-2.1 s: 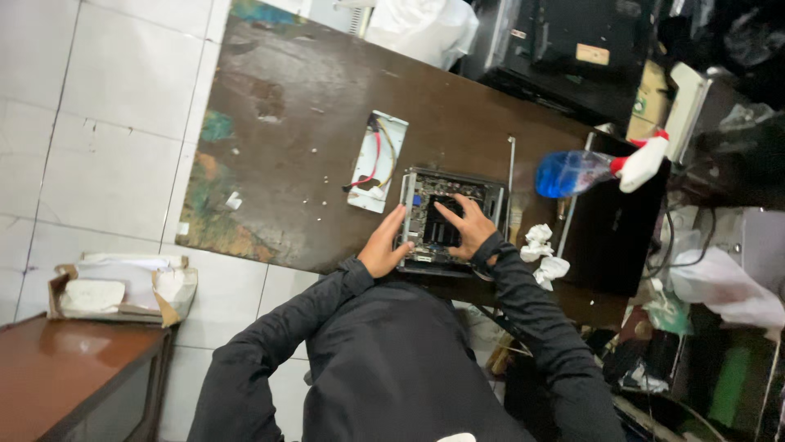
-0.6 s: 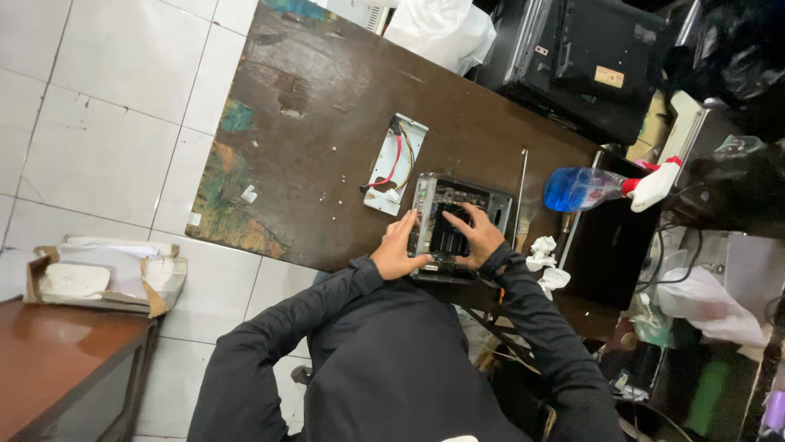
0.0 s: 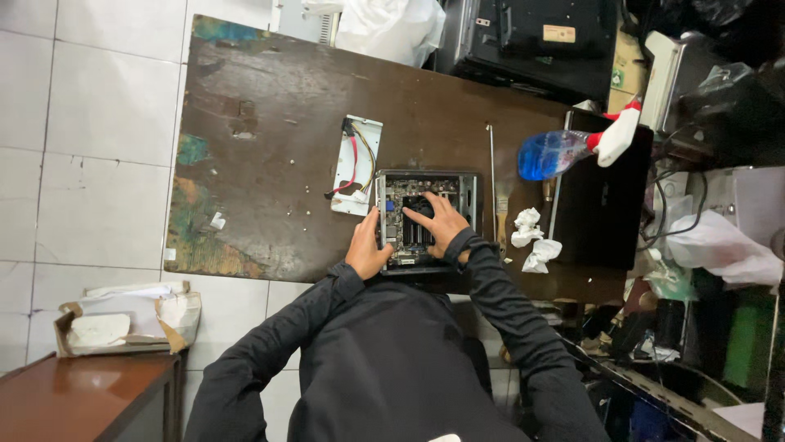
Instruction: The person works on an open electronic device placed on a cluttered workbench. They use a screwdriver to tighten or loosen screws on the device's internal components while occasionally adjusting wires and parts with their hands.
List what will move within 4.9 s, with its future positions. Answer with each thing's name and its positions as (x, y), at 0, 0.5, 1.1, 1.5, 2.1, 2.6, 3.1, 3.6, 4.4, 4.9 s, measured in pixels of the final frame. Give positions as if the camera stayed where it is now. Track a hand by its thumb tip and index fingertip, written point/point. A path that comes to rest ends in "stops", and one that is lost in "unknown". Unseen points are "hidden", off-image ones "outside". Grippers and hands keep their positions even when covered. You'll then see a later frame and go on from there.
open mini computer case: (427, 222) (428, 223) (428, 222) (428, 222) (428, 217) (426, 222) (425, 221) (426, 225) (454, 219) (443, 228)
left hand: (388, 250)/(376, 211) (389, 248)/(375, 205) (390, 247)/(376, 204) (391, 248)/(376, 204) (433, 246)/(438, 219) (458, 216)/(449, 185) (450, 217)/(453, 184) (450, 219)/(453, 187) (411, 226)/(386, 184) (394, 204)/(394, 184)
right hand: (432, 250)/(406, 210) (432, 251)/(408, 214) (420, 217)/(451, 189) (416, 222)/(440, 195) (420, 234)/(447, 199) (463, 240)/(482, 223) (468, 238)/(484, 218) (468, 240)/(482, 221) (470, 234)/(488, 218) (428, 246)/(447, 222)

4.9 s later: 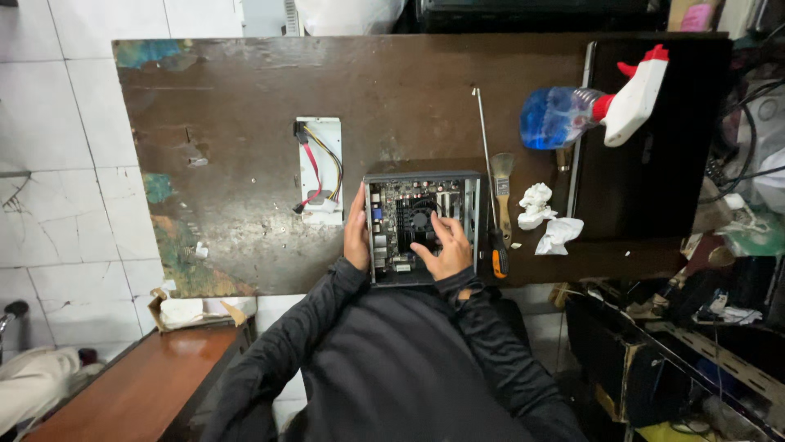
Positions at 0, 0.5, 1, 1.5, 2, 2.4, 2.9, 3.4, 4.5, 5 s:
left hand: (361, 213)/(362, 187) (375, 213)/(364, 187) (380, 214)/(363, 186) (388, 218)/(356, 181) (375, 231)/(347, 201) (287, 241)/(277, 230) (293, 229)/(289, 225) (332, 250)/(328, 244) (402, 241)/(472, 228) (403, 260)/(490, 235)
right hand: (414, 246)/(434, 215) (419, 243)/(432, 216) (419, 244)/(430, 217) (417, 239)/(428, 211) (424, 231)/(433, 204) (483, 238)/(491, 221) (494, 239)/(500, 225) (498, 243)/(506, 230) (432, 315)/(432, 296) (460, 332)/(467, 310)

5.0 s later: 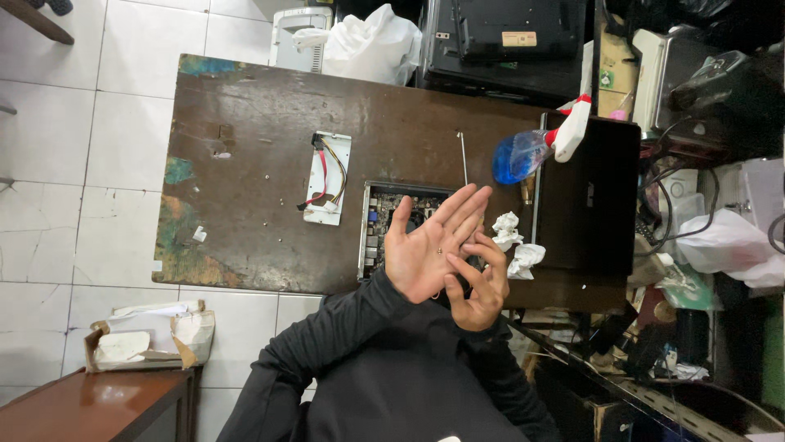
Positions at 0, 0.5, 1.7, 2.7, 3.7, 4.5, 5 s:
long screwdriver with orange and black handle: (466, 184) (466, 184) (466, 212) (482, 228) (560, 303) (549, 298) (570, 300)
small silver screw: (439, 250) hidden hidden hidden (412, 211) (410, 210) (419, 216)
left hand: (404, 201)/(472, 186) (401, 211)/(459, 188) (409, 242)/(414, 242) (401, 209)/(406, 211) (410, 212)/(415, 212) (408, 211)/(410, 214) (410, 213)/(418, 220)
right hand: (444, 275)/(450, 255) (434, 268)/(441, 254) (469, 258)/(475, 246) (477, 268)/(485, 251) (670, 386)/(673, 342) (648, 369)/(658, 345) (683, 359)/(683, 332)

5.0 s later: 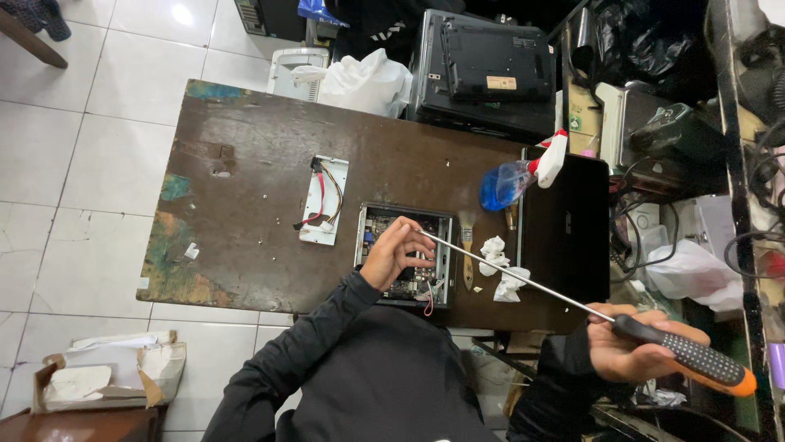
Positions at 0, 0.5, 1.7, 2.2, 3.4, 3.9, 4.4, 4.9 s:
long screwdriver with orange and black handle: (564, 298) (568, 300) (499, 234) (505, 233) (511, 230) (512, 230) (509, 228) (504, 221)
left hand: (409, 226)/(417, 234) (409, 221)/(430, 229) (421, 259)/(416, 249) (413, 247)/(431, 223) (409, 253)/(426, 217) stops
right hand: (668, 346)/(665, 327) (679, 351)/(675, 333) (506, 231)/(528, 234) (509, 228)/(528, 233) (517, 224)/(535, 233) (516, 227)/(534, 231) (514, 223)/(531, 228) (497, 213)/(521, 219)

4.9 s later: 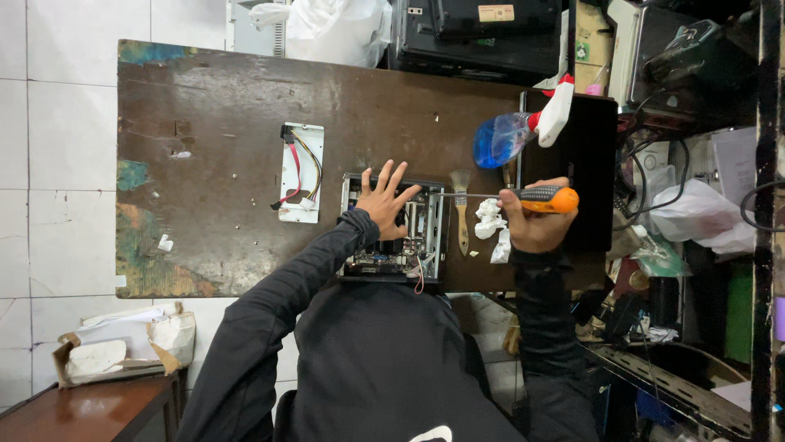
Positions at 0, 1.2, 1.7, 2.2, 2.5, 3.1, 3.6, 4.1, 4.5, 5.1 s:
long screwdriver with orange and black handle: (502, 196) (490, 185) (501, 188) (504, 189) (506, 190) (514, 197) (521, 200) (523, 204) (517, 197) (522, 193)
left hand: (399, 228)/(417, 187) (478, 190)/(477, 188) (491, 193)/(487, 186) (486, 187)/(489, 188) (465, 194)/(472, 187) (413, 213)/(423, 186) (405, 220)/(418, 190) (402, 223)/(412, 172) stops
right hand: (495, 189)/(522, 192) (487, 195)/(542, 138) (531, 187)/(569, 175) (529, 191)/(557, 153) (525, 190)/(555, 166) (526, 186)/(527, 186) (533, 189)/(533, 189) (538, 195)/(537, 194) (529, 190)/(528, 190) (532, 186)/(531, 186)

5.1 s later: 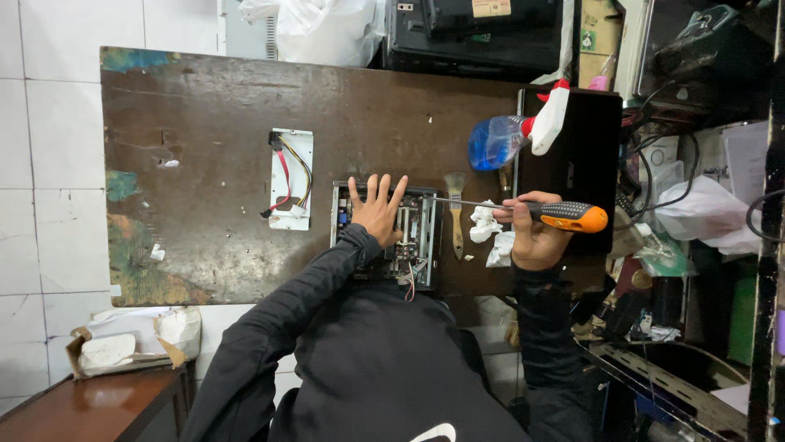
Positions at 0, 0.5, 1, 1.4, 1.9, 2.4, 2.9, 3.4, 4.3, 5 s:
long screwdriver with orange and black handle: (510, 207) (502, 205) (494, 206) (494, 204) (474, 205) (466, 198) (449, 201) (455, 207) (456, 214) (454, 201)
right hand: (520, 202)/(520, 199) (510, 199)/(511, 196) (497, 200)/(501, 199) (499, 198)/(502, 195) (463, 204)/(474, 198) (448, 189)/(455, 170) (446, 214)/(460, 185) (458, 211)/(471, 193) (465, 224)/(478, 202) (458, 192)/(489, 183)

